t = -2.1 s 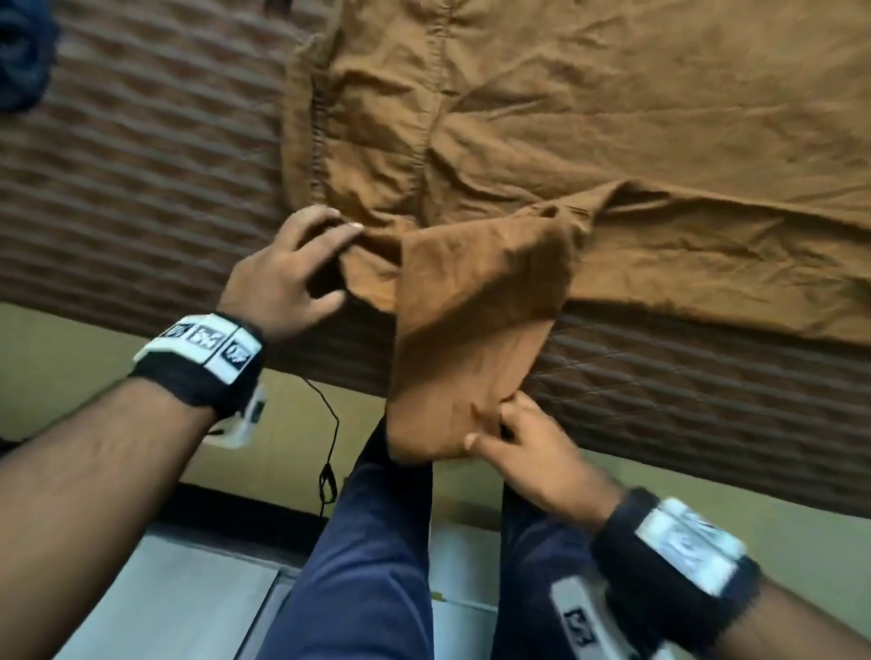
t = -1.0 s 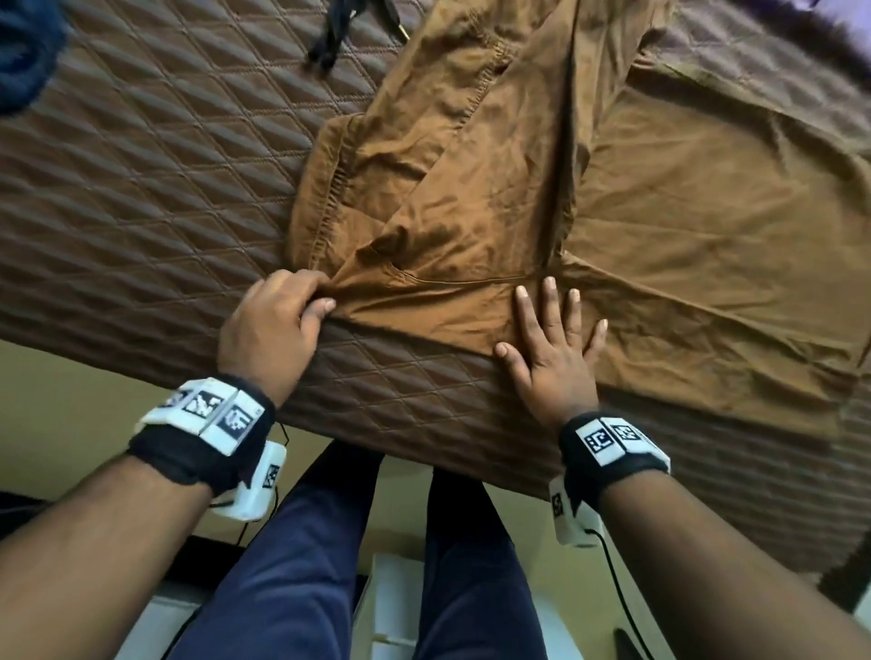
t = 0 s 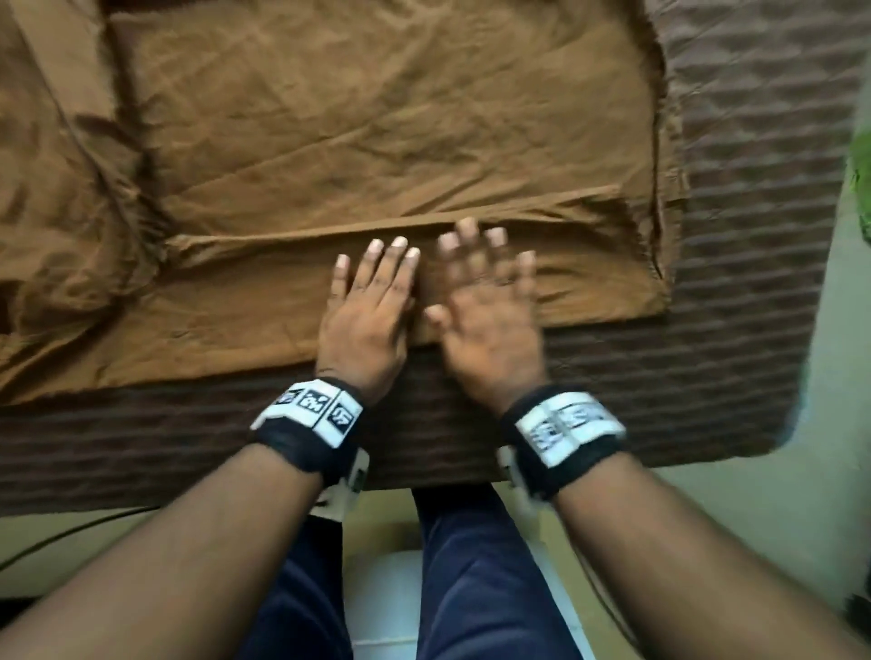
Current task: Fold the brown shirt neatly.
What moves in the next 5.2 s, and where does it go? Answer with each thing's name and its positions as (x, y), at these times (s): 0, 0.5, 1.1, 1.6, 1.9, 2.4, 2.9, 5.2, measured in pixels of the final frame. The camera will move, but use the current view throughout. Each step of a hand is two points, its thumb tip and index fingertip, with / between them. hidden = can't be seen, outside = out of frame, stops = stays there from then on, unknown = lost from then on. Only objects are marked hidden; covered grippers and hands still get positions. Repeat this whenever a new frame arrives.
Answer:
brown shirt: (299, 156) (344, 170) (250, 196) (179, 185) (188, 205) (269, 199) (279, 156) (169, 193)
left hand: (396, 304)/(402, 248) (436, 303)/(410, 241) (362, 332)/(332, 248) (133, 404)/(136, 325) (140, 384)/(137, 310) (157, 367)/(141, 297) (108, 338)/(135, 304) (75, 340)/(71, 318)
right hand: (437, 308)/(452, 241) (592, 282)/(645, 222) (421, 294)/(455, 218) (236, 353)/(247, 269) (185, 366)/(198, 280) (401, 301)/(442, 214) (531, 262)/(597, 166) (597, 168)/(590, 132)

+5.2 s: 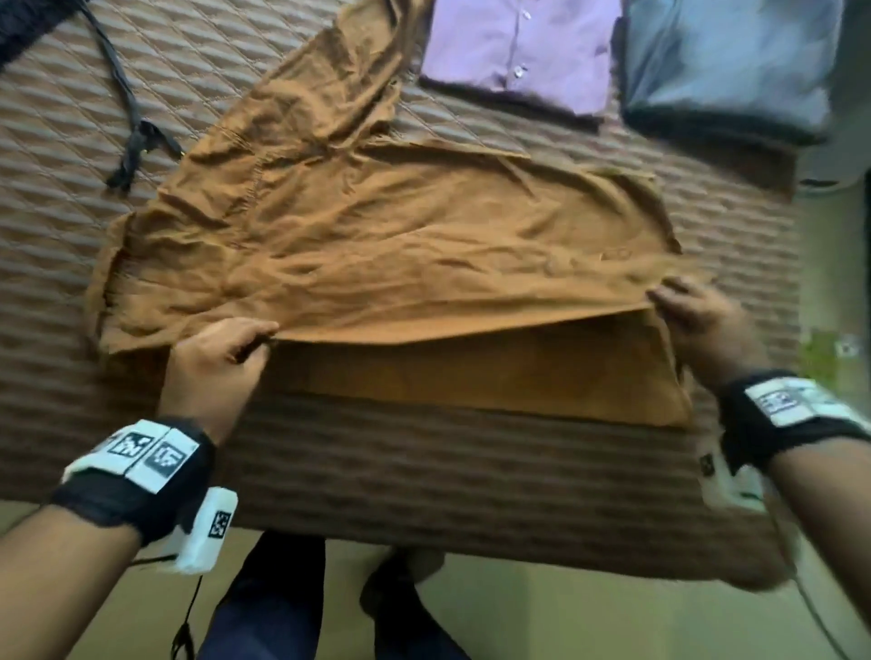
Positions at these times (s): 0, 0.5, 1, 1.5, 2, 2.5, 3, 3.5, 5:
brown shirt: (388, 259) (409, 268) (402, 278) (396, 268) (408, 271) (463, 274) (494, 281) (434, 270) (426, 261)
left hand: (257, 344)/(268, 326) (245, 354)/(257, 342) (215, 380)/(240, 356) (271, 396)/(286, 365) (433, 373)/(430, 315) (441, 340)/(433, 290) (445, 336)/(433, 287) (493, 358)/(493, 309) (446, 343)/(427, 300)
right hand: (664, 306)/(657, 285) (665, 397)/(657, 356) (633, 436)/(625, 397) (608, 448)/(624, 396) (513, 389)/(535, 351) (456, 349)/(476, 310) (565, 369)/(606, 318) (499, 345)/(524, 304) (572, 379)/(593, 330)

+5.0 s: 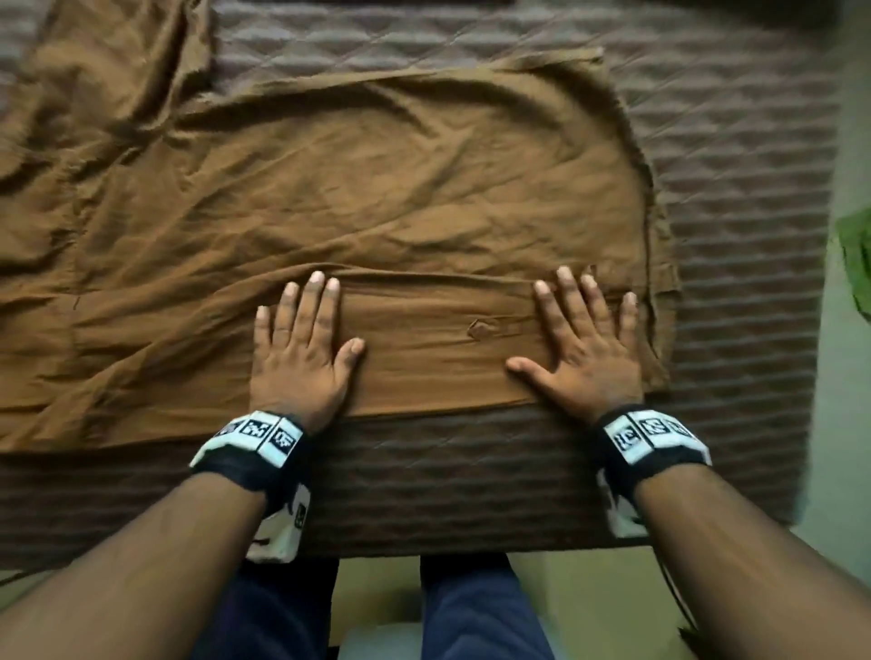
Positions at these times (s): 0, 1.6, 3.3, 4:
brown shirt: (306, 252) (313, 306) (269, 320) (272, 308)
left hand: (356, 343)/(330, 292) (178, 274)/(200, 251) outside/(14, 242) (158, 310)/(128, 233)
right hand: (511, 360)/(539, 289) (592, 271)/(588, 251) (183, 429)/(184, 406) (407, 295)/(401, 223)

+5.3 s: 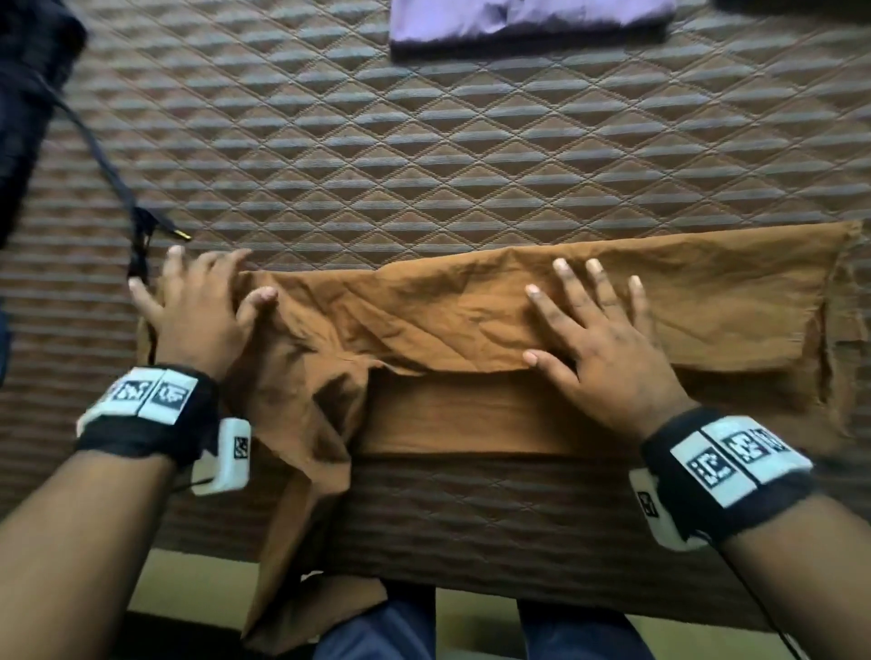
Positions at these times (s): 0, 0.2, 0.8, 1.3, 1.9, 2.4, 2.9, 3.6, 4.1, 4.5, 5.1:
brown shirt: (483, 347) (471, 348) (434, 348) (480, 355) (487, 349) (429, 351) (371, 378) (343, 437) (394, 438) (421, 367) (479, 352)
left hand: (259, 287)/(243, 263) (237, 274)/(222, 270) (391, 318)/(419, 261) (459, 316)/(440, 262) (467, 305)/(467, 254) (249, 344)/(257, 292) (244, 443)/(267, 438) (181, 422)/(218, 440) (247, 354)/(262, 383) (338, 274)/(346, 276) (354, 271)/(331, 234)
right hand: (529, 351)/(532, 290) (511, 338)/(522, 278) (455, 316)/(473, 259) (691, 272)/(750, 214) (565, 310)/(587, 248) (514, 339)/(561, 294) (295, 552)/(318, 516) (330, 632)/(339, 625) outside/(650, 654) (846, 316)/outside (782, 251)/(801, 224)

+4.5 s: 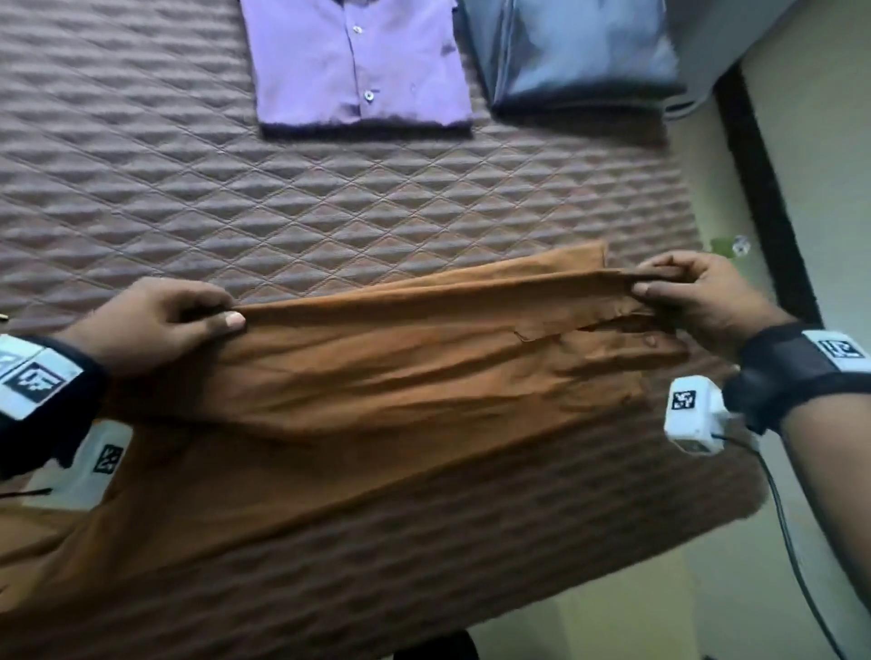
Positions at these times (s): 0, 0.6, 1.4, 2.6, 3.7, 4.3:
brown shirt: (347, 395) (393, 376) (381, 382) (348, 391) (433, 371) (384, 376)
left hand: (240, 324)/(251, 323) (253, 322)/(218, 292) (310, 361)/(205, 349) (301, 369)/(269, 327) (579, 354)/(557, 310) (446, 329)/(446, 311)
right hand: (625, 285)/(634, 274) (577, 265)/(582, 247) (495, 318)/(510, 263) (334, 404)/(348, 330) (600, 297)/(617, 294) (566, 334)/(572, 311)

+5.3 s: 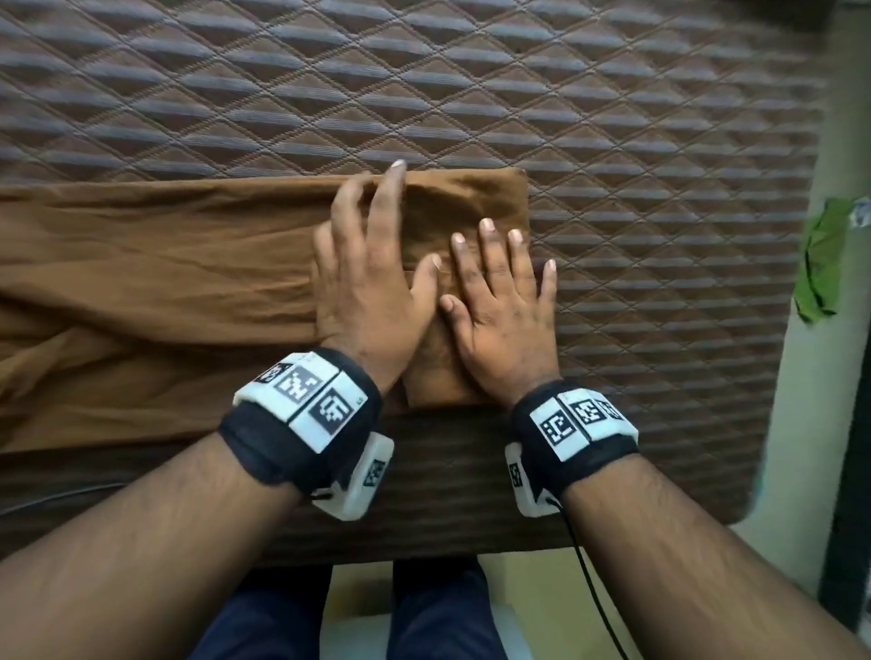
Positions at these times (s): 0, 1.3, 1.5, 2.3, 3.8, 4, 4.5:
brown shirt: (252, 299) (302, 296) (303, 300) (163, 323) outside outside (30, 312)
left hand: (428, 260)/(401, 170) (491, 309)/(475, 236) (504, 348)/(466, 285) (496, 372)/(489, 352) outside outside outside
right hand: (445, 301)/(455, 246) (550, 387)/(536, 326) (484, 269)/(457, 217) (496, 170)/(474, 150) outside outside outside

